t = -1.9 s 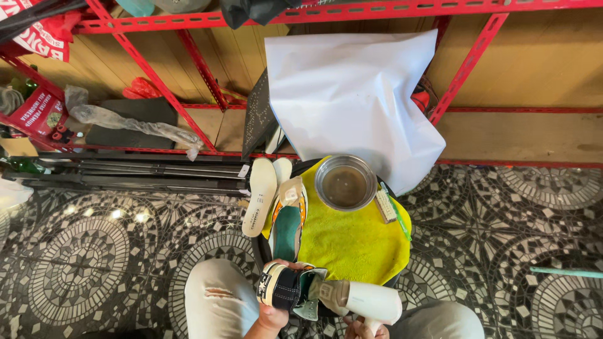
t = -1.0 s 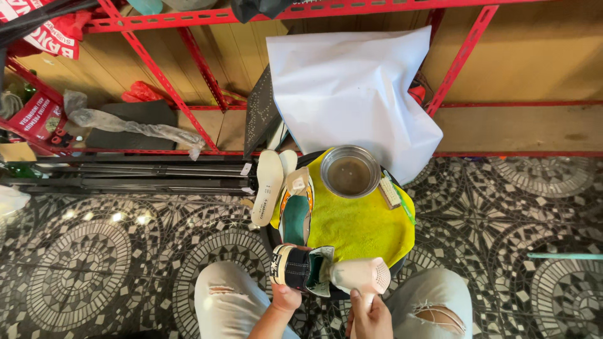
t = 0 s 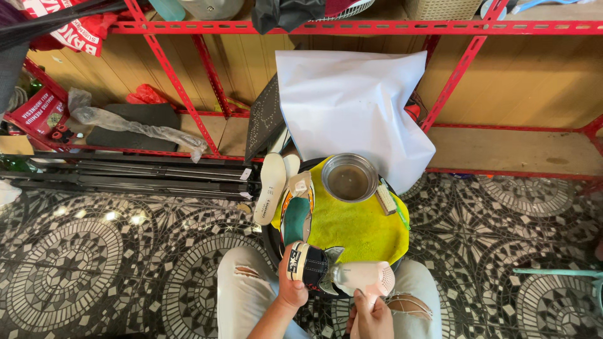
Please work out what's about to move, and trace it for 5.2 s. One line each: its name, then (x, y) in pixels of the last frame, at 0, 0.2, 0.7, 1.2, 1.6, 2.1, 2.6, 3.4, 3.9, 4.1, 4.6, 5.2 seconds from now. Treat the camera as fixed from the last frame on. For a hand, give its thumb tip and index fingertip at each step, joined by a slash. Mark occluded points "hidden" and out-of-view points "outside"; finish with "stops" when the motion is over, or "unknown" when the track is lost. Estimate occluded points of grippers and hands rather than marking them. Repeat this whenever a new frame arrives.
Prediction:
pale pink hair dryer: (366, 280) (367, 278) (366, 279) (364, 279) (369, 278) (370, 278) (368, 279) (373, 279) (351, 280) (348, 277) stops
right hand: (358, 289)/(356, 305) (360, 289)/(359, 305) (359, 288)/(358, 304) (356, 292)/(355, 307) (361, 290)/(360, 308) (362, 289)/(363, 308) (361, 294)/(361, 314) (365, 293)/(365, 311) (344, 297)/(348, 321) (340, 309)/(349, 316) (335, 305)/(342, 310) (336, 304)/(338, 300)

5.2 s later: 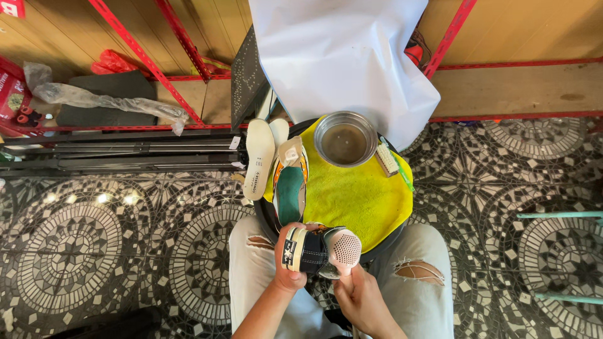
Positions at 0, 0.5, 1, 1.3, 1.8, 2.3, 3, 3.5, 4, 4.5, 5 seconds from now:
pale pink hair dryer: (344, 250) (345, 251) (345, 251) (344, 250) (344, 250) (345, 251) (345, 249) (349, 247) (366, 248) (411, 254) (412, 252)
black sneaker with flame print: (308, 250) (311, 252) (311, 252) (310, 251) (310, 251) (311, 252) (309, 250) (306, 249) (299, 240) (315, 217) (326, 244)
left hand: (296, 277)/(303, 228) (298, 278)/(305, 228) (298, 278)/(305, 228) (298, 278)/(305, 228) (297, 277)/(305, 228) (298, 278)/(306, 229) (295, 276)/(305, 227) (293, 274)/(303, 226) (283, 261)/(293, 223) (298, 227)/(306, 216) (320, 282)/(287, 246)
right hand: (337, 280)/(339, 275) (339, 281)/(342, 280) (340, 283)/(342, 280) (339, 282)/(341, 278) (341, 282)/(341, 278) (341, 282)/(342, 280) (342, 281)/(339, 271) (342, 279)/(345, 282) (359, 272)/(357, 275) (386, 271)/(385, 270) (389, 271)/(388, 268)

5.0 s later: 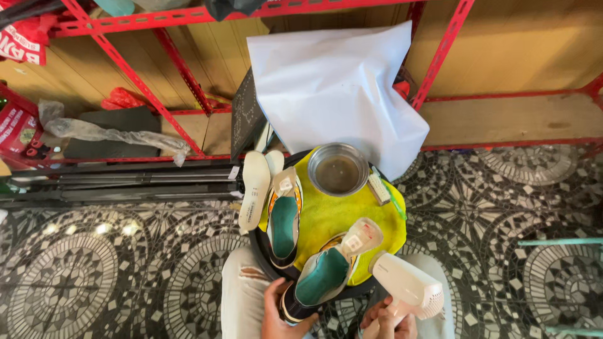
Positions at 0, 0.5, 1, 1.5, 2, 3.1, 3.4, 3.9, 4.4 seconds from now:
pale pink hair dryer: (408, 285) (407, 288) (412, 288) (384, 278) (356, 270) (355, 260) (365, 258) (356, 260) (341, 259)
black sneaker with flame print: (322, 276) (330, 269) (316, 264) (328, 270) (324, 269) (321, 273) (324, 271) (325, 269) (320, 273)
left hand: (316, 317)/(283, 279) (324, 283)/(314, 287) (348, 243)/(338, 244) (317, 258)/(317, 261) (316, 259)/(319, 253) (315, 271)/(323, 265) (317, 286)/(320, 264) (318, 282)/(321, 259) (305, 267)/(314, 260)
right hand: (385, 306)/(385, 303) (386, 311)/(385, 305) (390, 290)/(390, 287) (376, 299)/(370, 300) (353, 307)/(349, 301) (351, 292)/(351, 296) (359, 289)/(363, 297) (354, 291)/(360, 299) (348, 289)/(349, 294)

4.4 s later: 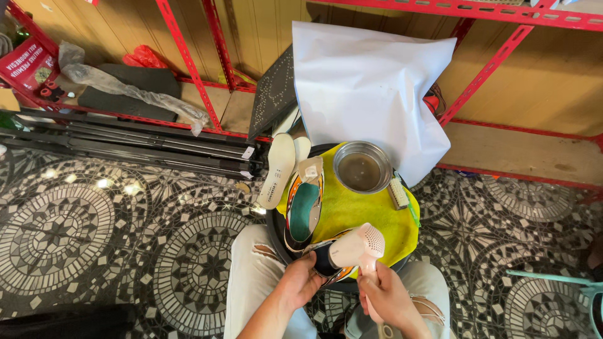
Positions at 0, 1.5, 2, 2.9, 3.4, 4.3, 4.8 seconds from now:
pale pink hair dryer: (358, 248) (343, 247) (347, 246) (348, 249) (367, 240) (382, 236) (385, 238)
left hand: (314, 252)/(323, 247) (290, 241)/(328, 251) (291, 240)/(329, 250) (307, 238)/(332, 242) (324, 247)/(331, 242) (340, 255)/(335, 247) (344, 249)/(334, 245)
right hand: (361, 277)/(362, 282) (350, 277)/(362, 282) (355, 277)/(361, 280) (353, 276)/(359, 282) (370, 269)/(374, 276) (380, 266)/(381, 273) (383, 268)/(384, 276)

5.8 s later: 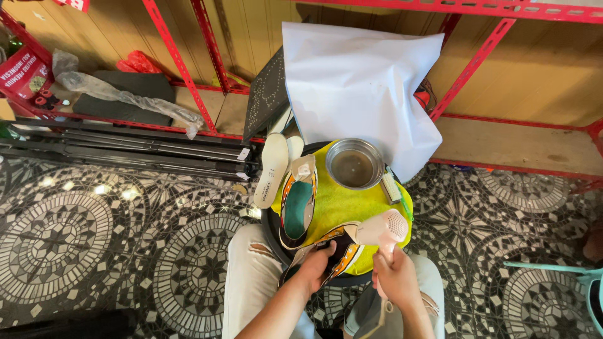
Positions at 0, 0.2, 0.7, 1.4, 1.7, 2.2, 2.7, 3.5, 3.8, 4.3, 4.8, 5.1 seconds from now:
pale pink hair dryer: (383, 230) (384, 236) (380, 242) (366, 263) (371, 263) (386, 251) (391, 251) (389, 250) (391, 250) (363, 254) (363, 255) (350, 264)
left hand: (336, 241)/(335, 238) (333, 242)/(335, 238) (329, 251)/(331, 246) (328, 253)/(339, 251) (329, 253)/(339, 249) (328, 253)/(337, 245) (318, 254)/(323, 249) (333, 253)/(335, 242) (322, 255)/(326, 244) (325, 264)/(324, 251) (313, 266)/(327, 252) (289, 241)/(329, 235)
right hand: (378, 257)/(379, 268) (380, 263)/(382, 272) (377, 273)/(376, 276) (366, 293)/(374, 301) (368, 293)/(378, 304) (379, 280)/(383, 288) (384, 280)/(384, 280) (382, 279)/(381, 279) (382, 278)/(382, 279) (363, 284)/(366, 290) (365, 288)/(363, 286) (352, 295)/(355, 295)

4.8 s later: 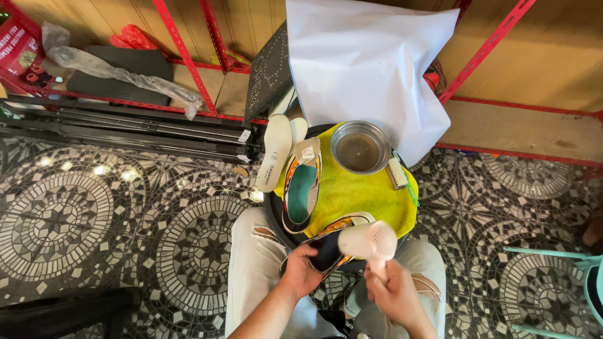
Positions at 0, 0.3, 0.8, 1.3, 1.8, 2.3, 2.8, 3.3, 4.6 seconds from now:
pale pink hair dryer: (368, 242) (355, 251) (372, 237) (347, 252) (373, 236) (348, 249) (353, 244) (343, 244) (381, 248)
left hand: (316, 252)/(330, 238) (293, 227)/(334, 222) (282, 230)/(335, 227) (277, 233)/(333, 229) (277, 234)/(334, 230) (279, 232)/(331, 227) (279, 232)/(331, 228) (281, 232)/(332, 229) (282, 234)/(338, 231)
right hand: (370, 275)/(367, 273) (357, 282)/(359, 282) (368, 267)/(369, 272) (348, 282)/(350, 283) (368, 265)/(367, 271) (350, 281)/(355, 283) (352, 274)/(357, 277) (344, 275)/(348, 276) (376, 279)/(377, 283)

